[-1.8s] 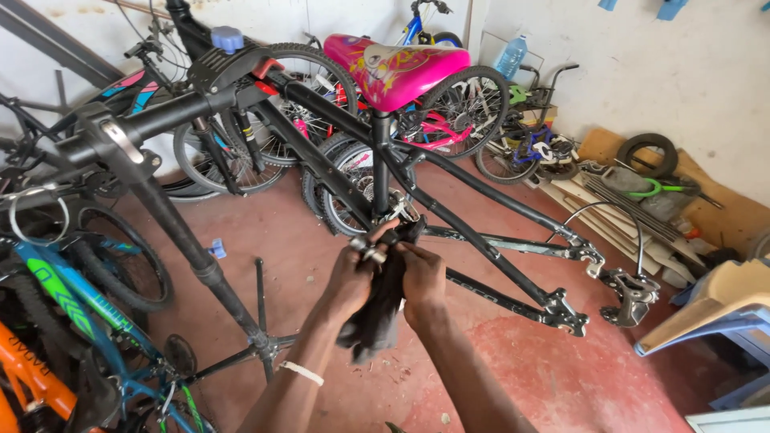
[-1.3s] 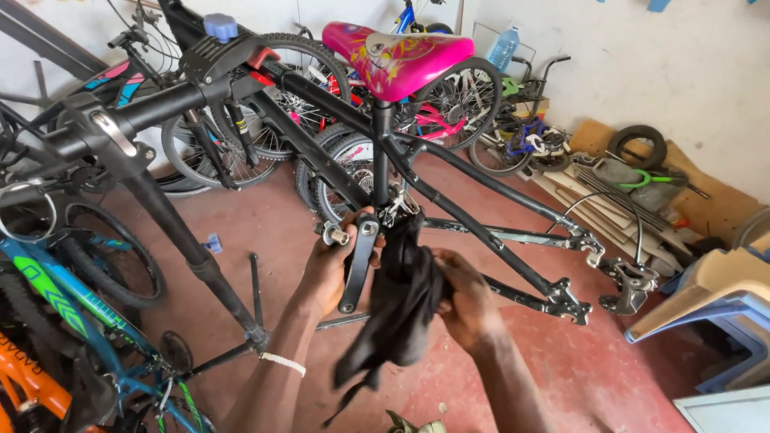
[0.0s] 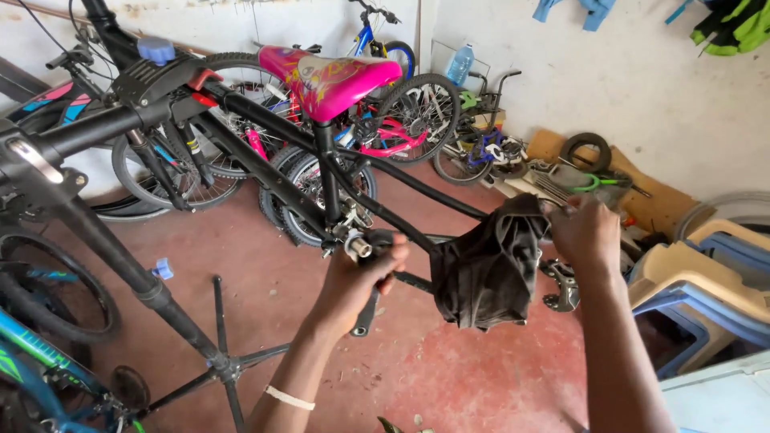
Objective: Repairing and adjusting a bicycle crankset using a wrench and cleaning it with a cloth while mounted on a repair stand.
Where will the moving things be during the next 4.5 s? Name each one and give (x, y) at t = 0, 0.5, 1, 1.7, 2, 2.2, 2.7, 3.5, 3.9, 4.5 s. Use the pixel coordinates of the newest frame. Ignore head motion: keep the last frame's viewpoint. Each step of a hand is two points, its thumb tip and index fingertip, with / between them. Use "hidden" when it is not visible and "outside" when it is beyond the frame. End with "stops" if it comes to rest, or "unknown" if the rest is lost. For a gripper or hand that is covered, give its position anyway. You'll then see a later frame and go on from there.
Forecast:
black crank arm: (371, 292) (299, 313) (302, 296) (284, 262) (268, 249) (268, 252) (264, 250) (296, 236) (306, 237) (301, 230)
metal socket wrench: (357, 247) (269, 269) (264, 248) (299, 240) (309, 237) (300, 230) (292, 172) (288, 146) (313, 167) (309, 163)
chainring with crank arm: hidden (347, 228) (347, 228) (347, 228) (347, 228) (347, 228) (344, 213) (318, 193) (338, 204) (330, 200)
left hand: (407, 249)/(405, 243) (291, 250)/(313, 270) (296, 241)/(297, 249) (323, 222)/(327, 225) (312, 236)/(298, 232) (300, 216)/(291, 215) (299, 175)/(300, 182) (293, 145)/(325, 158) (324, 164)/(351, 172) (317, 161)/(343, 169)
right hand: (543, 211)/(564, 208) (317, 291)/(313, 282) (309, 266)/(321, 264) (312, 227)/(306, 244) (306, 224)/(296, 238) (305, 226)/(299, 238) (295, 226)/(293, 240) (289, 230)/(302, 245) (296, 232)/(318, 246) (289, 227)/(309, 239)

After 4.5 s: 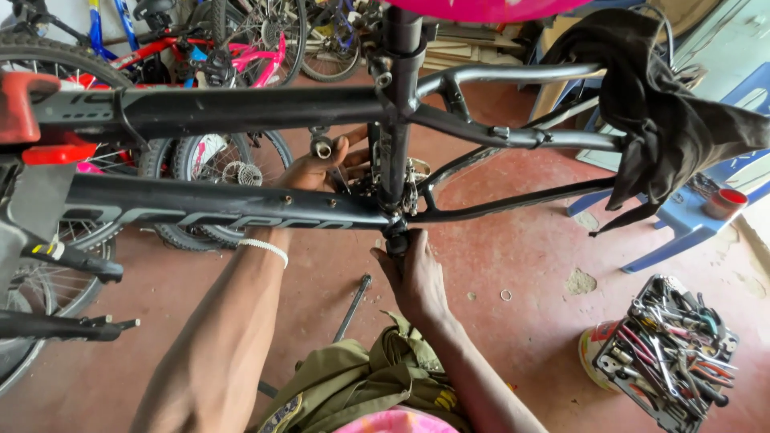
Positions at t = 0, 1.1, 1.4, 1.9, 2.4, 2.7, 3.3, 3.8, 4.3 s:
metal socket wrench: (324, 152) (373, 283) (418, 341) (413, 339) (396, 293) (401, 313) (410, 317) (420, 304) (423, 311)
left hand: (346, 140)/(371, 128) (409, 272)/(396, 296) (409, 320)/(440, 307) (404, 289)/(433, 282) (401, 272)/(402, 263) (405, 282)/(409, 277) (413, 281)/(420, 280) (416, 304)/(430, 281) (403, 292)/(417, 301)
right hand: (371, 252)/(403, 247) (482, 296)/(463, 281) (491, 335)/(475, 328) (435, 316)/(433, 300) (430, 292)/(423, 277) (430, 301)/(427, 289) (434, 299)/(442, 280) (419, 301)/(429, 275) (421, 310)/(414, 291)

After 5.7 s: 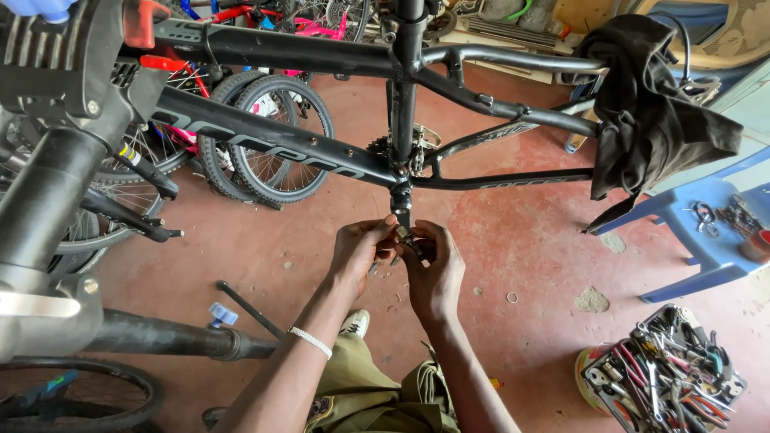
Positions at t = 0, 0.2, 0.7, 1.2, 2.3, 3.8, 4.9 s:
black crank arm: (402, 207) (402, 207) (402, 207) (402, 207) (402, 207) (379, 212) (388, 209)
metal socket wrench: (409, 242) (406, 241) (405, 243) (405, 241) (408, 228) (384, 223) (432, 213)
left hand: (398, 216)/(398, 226) (398, 219)/(395, 231) (397, 219)/(394, 236) (397, 216)/(395, 231) (397, 216)/(398, 211) (367, 206)/(357, 218) (402, 205)/(402, 207)
right hand: (398, 245)/(420, 221) (393, 246)/(422, 218) (394, 246)/(410, 221) (393, 242)/(410, 221) (399, 222)/(412, 224) (406, 220)/(403, 229) (419, 223)/(401, 234)

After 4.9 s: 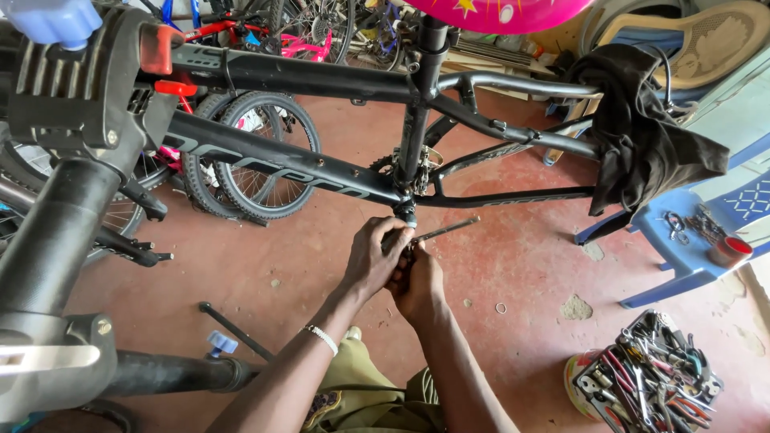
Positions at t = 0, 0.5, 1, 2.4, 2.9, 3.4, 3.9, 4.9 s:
black crank arm: (395, 232) (400, 219) (400, 227) (373, 218) (414, 217) (378, 215) (400, 226) (372, 219)
left hand: (409, 228)/(408, 229) (396, 230)/(389, 225) (408, 213)/(386, 231) (387, 205)/(384, 218) (341, 244)/(340, 250) (343, 208)/(335, 214) (342, 296)/(341, 309) (380, 214)/(384, 214)
right hand: (422, 243)/(406, 256) (405, 231)/(395, 255) (421, 228)/(388, 253) (422, 232)/(389, 253) (424, 234)/(387, 250) (424, 230)/(388, 249) stops

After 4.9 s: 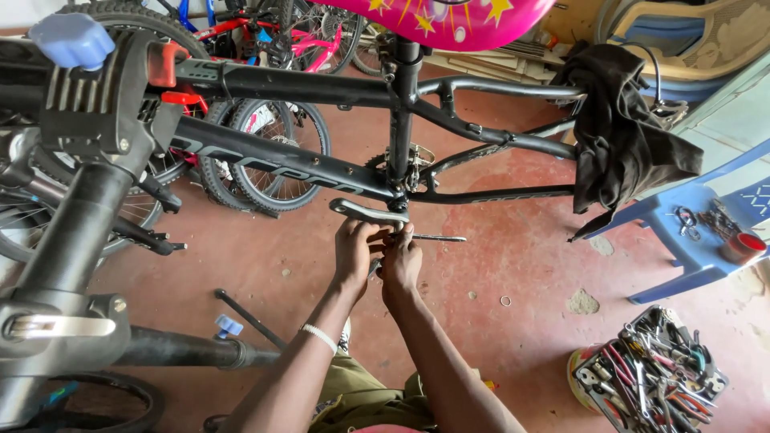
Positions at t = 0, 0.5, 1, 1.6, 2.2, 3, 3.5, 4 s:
black crank arm: (367, 213) (442, 225) (364, 218) (401, 218) (367, 212) (401, 215) (364, 225) (387, 210)
metal socket wrench: (430, 238) (423, 240) (426, 238) (434, 229) (435, 222) (431, 236) (433, 230) (431, 235)
left hand: (373, 209)/(378, 208) (357, 291)/(355, 296) (331, 235)/(355, 251) (402, 202)/(397, 239) (344, 218)/(342, 215) (324, 248)/(329, 263) (323, 236)/(337, 242) (333, 222)/(345, 231)
right hand: (413, 223)/(384, 242) (415, 225)/(384, 245) (414, 223)/(385, 241) (409, 222)/(393, 240) (408, 224)/(397, 240) stops

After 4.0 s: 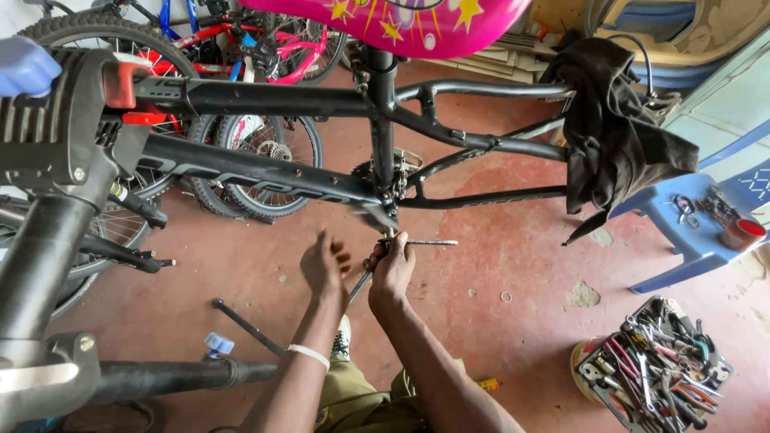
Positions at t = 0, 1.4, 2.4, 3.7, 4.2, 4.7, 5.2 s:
black crank arm: (375, 218) (421, 240) (413, 234) (425, 219) (415, 212) (381, 210) (345, 229)
metal socket wrench: (421, 243) (424, 238) (400, 241) (394, 244) (403, 234) stops
left hand: (320, 233)/(333, 242) (313, 224)/(327, 238) (404, 219)/(397, 238) (388, 207)/(398, 219) (386, 205)/(378, 219) (372, 183)/(381, 191) (384, 273)/(361, 226)
right hand: (404, 235)/(387, 244) (405, 232)/(392, 243) (412, 250)/(416, 241) (408, 238)/(436, 217) (402, 239)/(423, 225) (419, 238)/(424, 233) (421, 228)/(421, 237)

